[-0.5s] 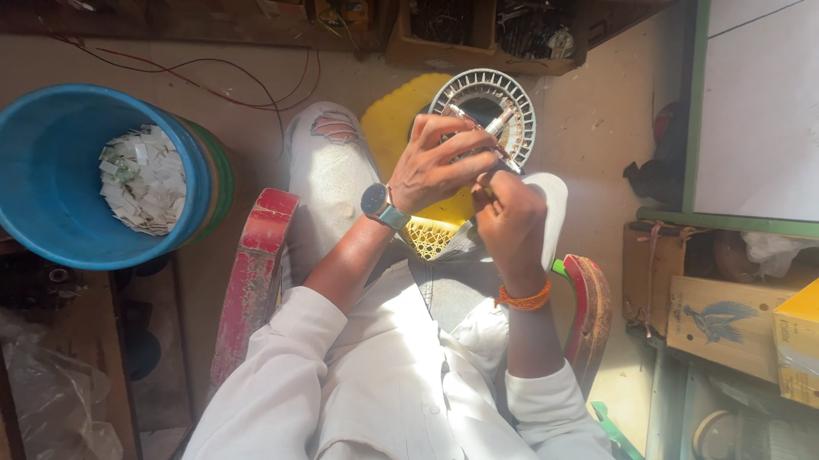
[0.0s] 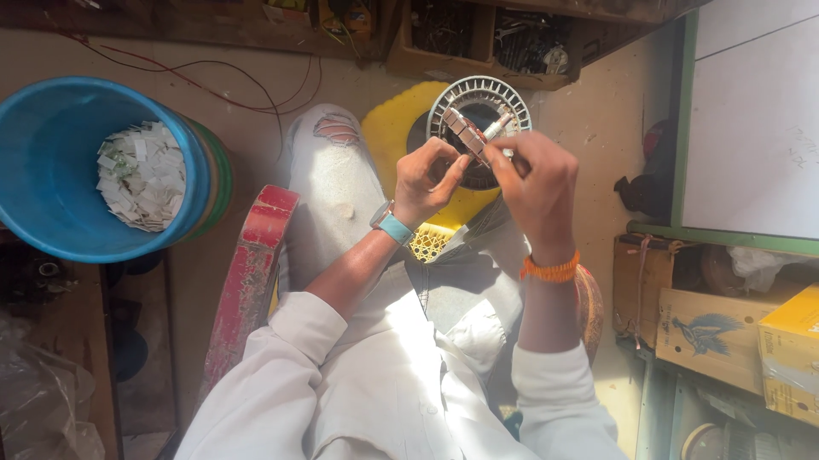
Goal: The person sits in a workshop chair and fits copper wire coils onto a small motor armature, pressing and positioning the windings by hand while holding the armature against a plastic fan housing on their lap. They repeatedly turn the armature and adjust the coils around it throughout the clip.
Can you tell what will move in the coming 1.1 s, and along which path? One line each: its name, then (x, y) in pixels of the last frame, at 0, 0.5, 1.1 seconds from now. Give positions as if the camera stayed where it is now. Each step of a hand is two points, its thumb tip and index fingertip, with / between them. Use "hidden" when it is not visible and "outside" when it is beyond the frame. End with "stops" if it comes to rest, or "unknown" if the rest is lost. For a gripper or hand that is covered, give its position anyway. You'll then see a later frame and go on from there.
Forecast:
left hand: (464, 160)/(454, 160) (472, 156)/(461, 152) (477, 175)/(485, 140)
right hand: (493, 154)/(495, 148) (511, 142)/(511, 139) (500, 186)/(505, 180)

